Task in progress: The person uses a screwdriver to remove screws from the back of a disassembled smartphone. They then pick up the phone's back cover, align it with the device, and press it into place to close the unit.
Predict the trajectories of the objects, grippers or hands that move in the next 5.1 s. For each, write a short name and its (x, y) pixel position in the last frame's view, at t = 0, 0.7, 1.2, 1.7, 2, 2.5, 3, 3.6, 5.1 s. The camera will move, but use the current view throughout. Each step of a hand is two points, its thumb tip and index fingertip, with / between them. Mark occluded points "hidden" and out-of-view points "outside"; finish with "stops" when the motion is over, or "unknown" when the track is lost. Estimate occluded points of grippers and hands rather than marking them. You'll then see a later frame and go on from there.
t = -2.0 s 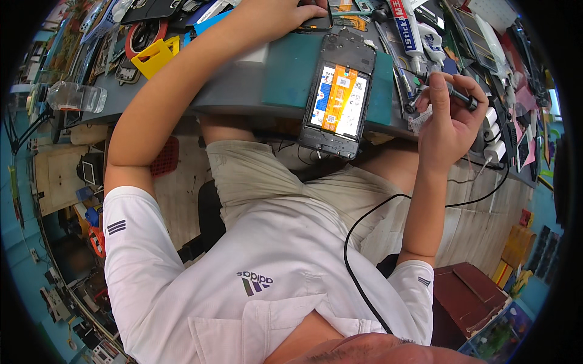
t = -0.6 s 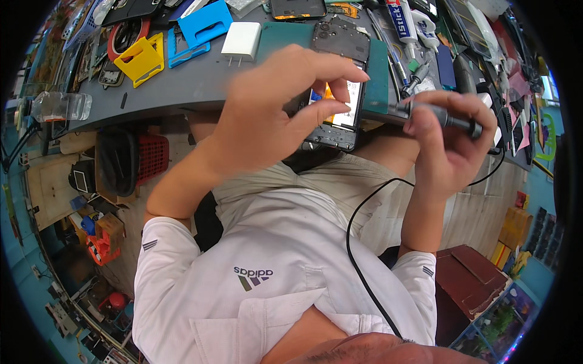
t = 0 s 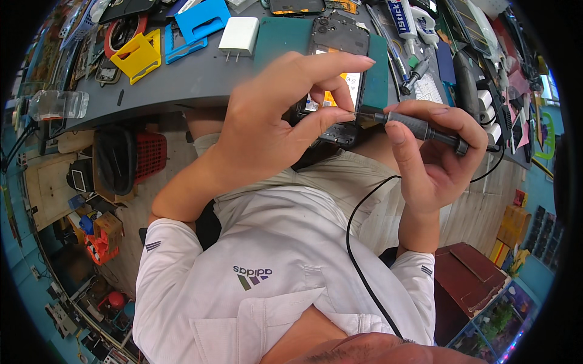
black precision screwdriver: (417, 127) (414, 145) (404, 145) (393, 146) (388, 138) (392, 131) (395, 136) (395, 138) (445, 87)
left hand: (339, 116)/(359, 60) (328, 133)/(366, 82) (305, 159)/(354, 99) (290, 164)/(317, 119) (328, 164)/(333, 162) (350, 133)/(362, 154) (351, 136)/(361, 158) (352, 136)/(362, 156) (337, 197)/(339, 199)
right hand: (385, 130)/(440, 109) (382, 144)/(429, 125) (375, 145)/(416, 121) (376, 156)/(394, 122) (360, 153)/(378, 109) (360, 145)/(387, 96) (365, 144)/(392, 108) (372, 146)/(394, 114) (418, 84)/(460, 79)

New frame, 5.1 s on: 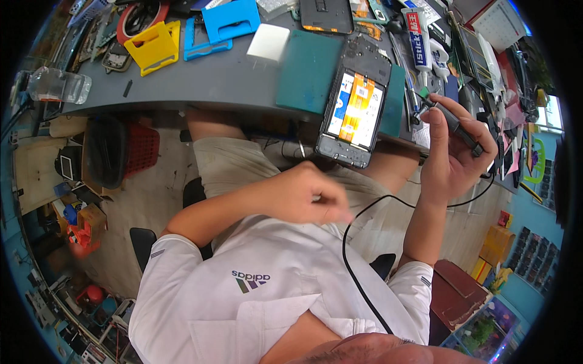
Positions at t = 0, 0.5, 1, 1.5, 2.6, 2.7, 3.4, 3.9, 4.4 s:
black precision screwdriver: (452, 122) (452, 109) (452, 108) (452, 106) (406, 167) (406, 167) (407, 167) (406, 163) (400, 151)
left hand: (342, 213)/(342, 215) (330, 11)/(326, 5) (338, 12)/(332, 6) (341, 18)/(335, 12) (345, 141)/(372, 51) (345, 141)/(371, 51) (342, 159)/(374, 79) (327, 157)/(370, 88) (298, 161)/(303, 113)
right hand: (427, 116)/(467, 117) (439, 101)/(463, 104) (440, 101)/(460, 102) (440, 98)/(462, 101) (379, 168)/(410, 166) (379, 169)/(410, 168) (386, 168)/(420, 156) (387, 167)/(416, 152) (373, 160)/(403, 133)

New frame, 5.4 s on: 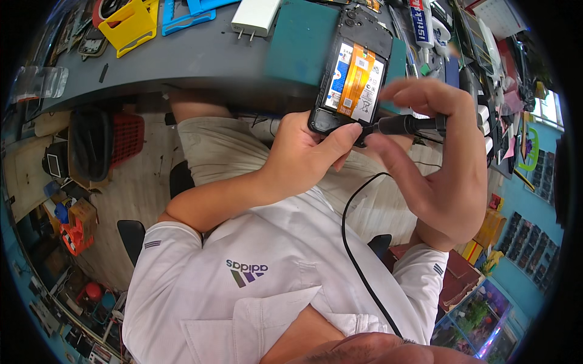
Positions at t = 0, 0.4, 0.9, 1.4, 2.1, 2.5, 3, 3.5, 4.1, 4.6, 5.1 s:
black precision screwdriver: (405, 125) (408, 123) (402, 126) (405, 124) (455, 105) (454, 84) (453, 86) (452, 85) (449, 83) (450, 83) (422, 134)
left hand: (355, 127)/(356, 143) (356, 127)/(354, 145) (354, 127)/(357, 144) (354, 128)/(354, 145) (351, 148)/(348, 149) (317, 24)/(322, 5) outside outside outside outside (323, 125)/(341, 86)
right hand: (375, 126)/(412, 97) (378, 137)/(410, 102) (366, 135)/(403, 93) (373, 129)/(408, 91) (426, 98)/(468, 83) (439, 76)/(470, 78) (435, 76)/(463, 74) (434, 75)/(462, 74) (432, 72)/(460, 71) (435, 72)/(463, 72) (393, 133)/(456, 111)

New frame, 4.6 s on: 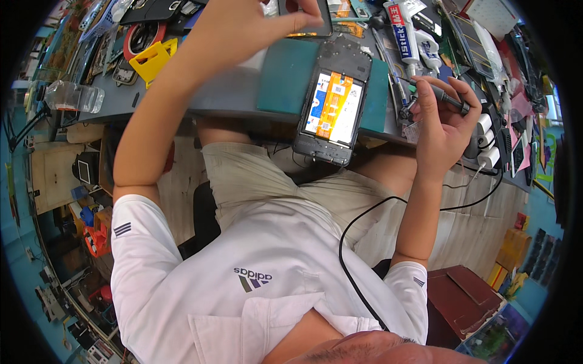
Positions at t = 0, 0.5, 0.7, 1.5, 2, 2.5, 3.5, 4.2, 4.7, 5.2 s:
black precision screwdriver: (437, 94) (388, 145) (374, 152) (364, 153) (359, 150) (340, 153) (343, 145) (336, 142) (339, 143) (352, 142)
left hand: (309, 20)/(308, 15) (308, 147)/(312, 112) (307, 150)/(307, 110) (312, 152)/(316, 104) (288, 163)/(302, 112) (308, 151)/(303, 162) (316, 135)/(325, 164) stops
right hand: (420, 85)/(450, 79) (364, 149)/(418, 117) (346, 160)/(395, 126) (341, 159)/(361, 130) (339, 157)/(357, 124) (318, 161)/(328, 126) (310, 158)/(336, 125) (312, 150)/(330, 118) (311, 150)/(331, 122) (329, 153)/(345, 119)

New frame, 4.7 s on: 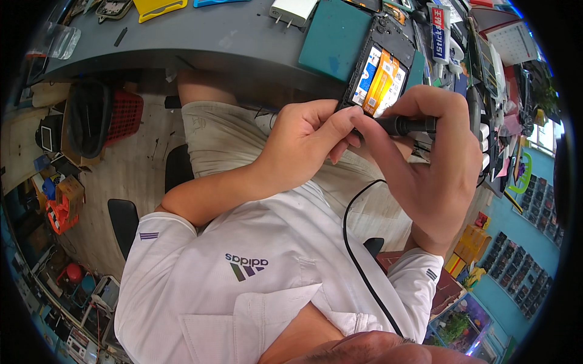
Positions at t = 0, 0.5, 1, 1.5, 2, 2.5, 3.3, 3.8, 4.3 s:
black precision screwdriver: (400, 126) (404, 126) (393, 132) (396, 131) (402, 130) (465, 109) stops
left hand: (355, 109)/(355, 140) (355, 113)/(355, 139) (355, 113)/(357, 135) (350, 114)/(355, 134) (348, 111)/(355, 128) (312, 67)/(303, 74) outside outside outside
right hand: (360, 124)/(402, 103) (371, 131)/(407, 104) (352, 135)/(399, 106) (360, 133)/(406, 108) (366, 122)/(414, 105) (457, 98)/(477, 107) (456, 97)/(475, 102) stops

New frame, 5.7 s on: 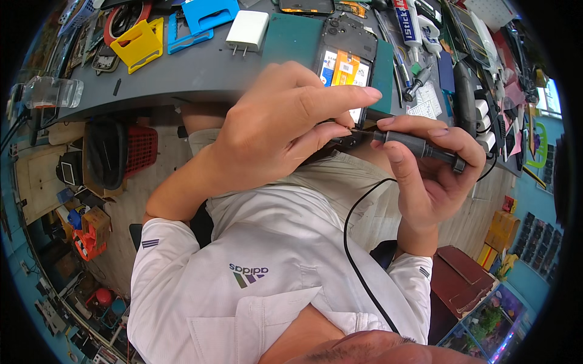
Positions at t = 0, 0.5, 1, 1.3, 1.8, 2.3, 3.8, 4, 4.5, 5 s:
black precision screwdriver: (413, 146) (411, 148) (403, 146) (397, 140) (388, 139) (374, 135) (379, 131) (379, 131) (373, 129) (380, 133)
left hand: (334, 130)/(365, 92) (334, 132)/(364, 94) (332, 136)/(365, 101) (323, 140)/(355, 104) (302, 137)/(341, 98) (327, 133)/(333, 149) (338, 129)/(344, 148) (338, 130)/(346, 147) (338, 128)/(344, 147) (338, 128)/(341, 151)
right hand: (384, 150)/(438, 130) (377, 153)/(431, 134) (368, 148)/(412, 123) (369, 143)/(402, 115) (358, 145)/(391, 115) (353, 141)/(363, 97) (348, 135)/(380, 104) (346, 135)/(378, 102) (337, 136)/(376, 108) (348, 138)/(379, 109)

